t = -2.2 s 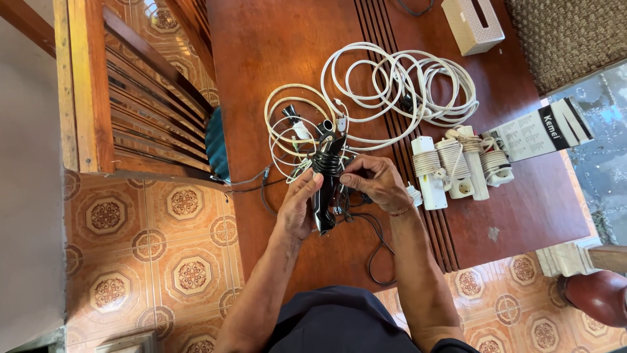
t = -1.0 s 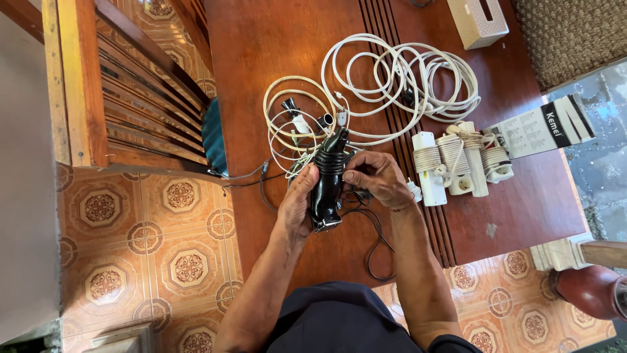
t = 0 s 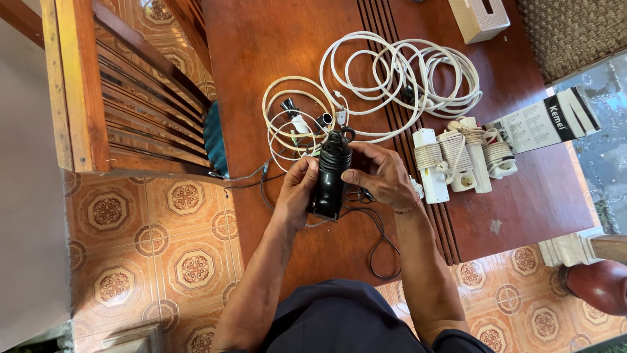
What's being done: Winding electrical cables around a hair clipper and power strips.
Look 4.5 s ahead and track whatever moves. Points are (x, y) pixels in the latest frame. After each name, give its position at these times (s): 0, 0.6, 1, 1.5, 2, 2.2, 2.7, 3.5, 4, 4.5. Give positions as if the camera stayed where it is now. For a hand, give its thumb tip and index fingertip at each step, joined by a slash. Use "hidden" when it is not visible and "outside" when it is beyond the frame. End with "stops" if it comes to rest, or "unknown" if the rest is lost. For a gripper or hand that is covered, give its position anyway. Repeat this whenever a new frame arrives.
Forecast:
black and silver hair clipper with cord: (331, 176) (322, 159) (322, 173) (292, 169) (246, 163) (287, 169) (293, 171) (290, 171) (304, 169) (309, 169)
left hand: (313, 163)/(323, 170) (339, 177)/(317, 147) (327, 177)/(324, 156) (290, 148)/(297, 155) (209, 144)/(244, 137) (258, 144)/(292, 143) (268, 147)/(303, 143) (269, 151)/(303, 157) (293, 154)/(310, 153) (295, 153)/(320, 156)
right hand: (343, 176)/(339, 152) (323, 169)/(337, 141) (338, 166)/(335, 150) (339, 155)/(339, 149) (369, 141)/(366, 132) (311, 163)/(312, 124) (342, 157)/(314, 172) (343, 172)/(355, 132) (315, 163)/(318, 152) (327, 152)/(328, 152)

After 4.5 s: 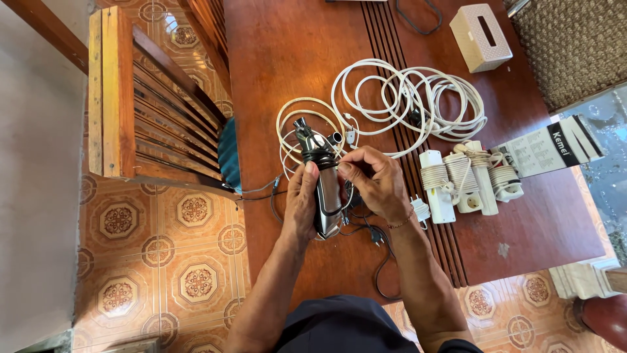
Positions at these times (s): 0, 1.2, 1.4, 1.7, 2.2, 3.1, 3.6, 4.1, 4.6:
black and silver hair clipper with cord: (322, 179) (339, 188) (337, 185) (334, 184) (334, 186) (336, 193) (335, 191) (339, 183) (341, 183)
left hand: (310, 163)/(333, 167) (318, 173)/(339, 170) (321, 169)/(340, 167) (313, 167)/(336, 172) (316, 171)/(327, 171) (312, 168)/(337, 173) (315, 167)/(334, 179) (350, 197)/(341, 178) (345, 193)/(344, 180)
right hand: (340, 164)/(341, 164) (360, 182)/(361, 179) (357, 183)/(354, 175) (354, 182)/(353, 181) (354, 185)/(353, 181) (355, 190)/(352, 185) (345, 192)/(353, 186) (341, 183)/(354, 179) (355, 183)/(359, 178)

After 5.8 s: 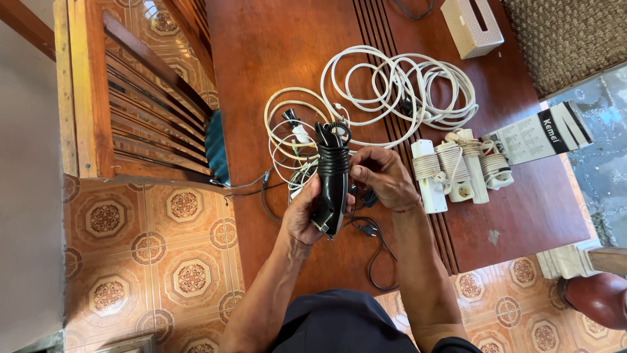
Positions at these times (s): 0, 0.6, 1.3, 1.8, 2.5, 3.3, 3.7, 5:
left hand: (311, 181)/(337, 169) (317, 183)/(335, 170) (329, 179)/(325, 169) (314, 173)/(325, 166) (304, 166)/(327, 168) (302, 171)/(325, 168) (314, 177)/(331, 173) (309, 181)/(329, 167)
right hand: (354, 170)/(352, 170) (351, 172)/(344, 159) (337, 173)/(344, 163) (347, 174)/(342, 159) (345, 176)/(344, 176) (343, 182)/(345, 182) (340, 182)/(341, 181) (352, 181)/(351, 178)

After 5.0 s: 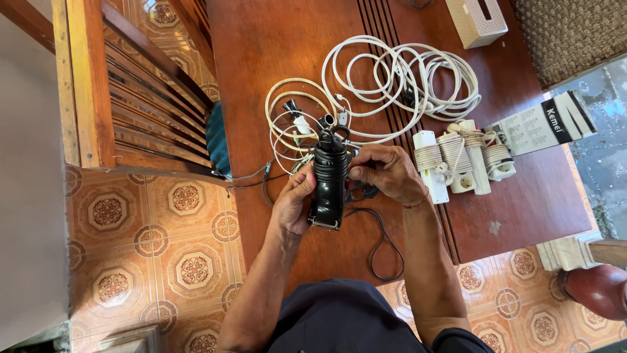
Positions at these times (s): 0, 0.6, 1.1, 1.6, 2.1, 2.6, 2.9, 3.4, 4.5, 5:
left hand: (311, 175)/(331, 160) (313, 165)/(327, 163) (320, 166)/(332, 164) (310, 168)/(332, 165) (317, 162)/(325, 156) (302, 163)/(327, 162) (299, 161)/(325, 159) (318, 170)/(325, 163) (304, 168)/(336, 166) (316, 183)/(329, 160)
right hand: (354, 174)/(353, 172) (344, 174)/(349, 165) (335, 175)/(343, 170) (345, 173)/(348, 167) (341, 175)/(346, 168) (345, 175)/(347, 173) (341, 179)/(343, 176) (339, 181)/(341, 179) (344, 180)/(348, 178) (349, 181)/(351, 176)

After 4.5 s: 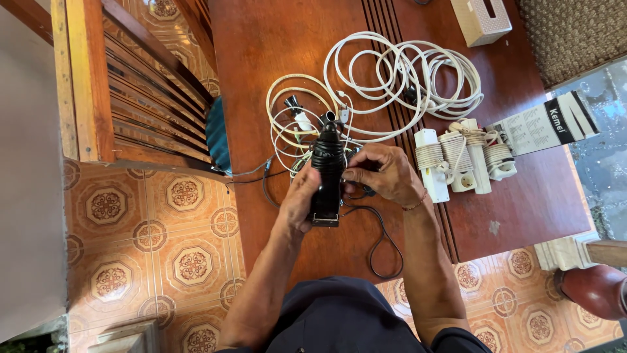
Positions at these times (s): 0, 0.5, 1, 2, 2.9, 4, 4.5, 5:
black and silver hair clipper with cord: (327, 176) (330, 181) (322, 188) (323, 189) (327, 191) (332, 191) (335, 191) (357, 179)
left hand: (305, 164)/(337, 162) (317, 178)/(331, 156) (298, 166)/(336, 168) (289, 160)/(336, 166) (320, 166)/(332, 154) (331, 167)/(337, 161) (335, 167)/(340, 162) (335, 142)/(366, 148)
right hand: (345, 176)/(349, 174) (350, 177)/(352, 172) (346, 177)/(347, 171) (343, 168)/(342, 162) (346, 165)/(360, 151) (361, 171)/(353, 156) (352, 162)/(350, 148) (384, 169)/(383, 145)

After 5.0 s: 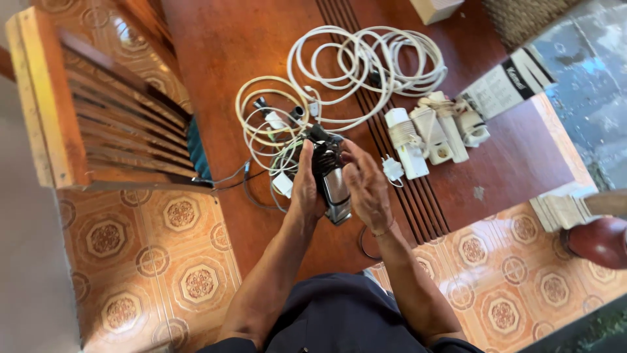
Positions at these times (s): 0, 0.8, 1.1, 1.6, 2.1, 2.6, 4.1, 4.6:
black and silver hair clipper with cord: (330, 176) (442, 113) (475, 99) (482, 87) (475, 92) (463, 91) (277, 180) (265, 161)
Kemei cardboard box: (505, 86) (505, 86) (505, 86) (501, 96) (489, 105) (486, 97) (319, 159) (305, 157)
left hand: (305, 144)/(337, 145) (460, 123)/(451, 117) (495, 109)/(485, 106) (509, 94)/(492, 85) (500, 94)/(481, 89) (492, 94)/(477, 85) (303, 178)/(277, 177) (287, 169)/(260, 159)
right hand: (351, 164)/(350, 140) (452, 134)/(472, 106) (494, 116)/(515, 91) (531, 89)/(541, 77) (505, 99)/(522, 86) (518, 90)/(534, 74) (335, 138)/(330, 130) (318, 146)/(311, 150)

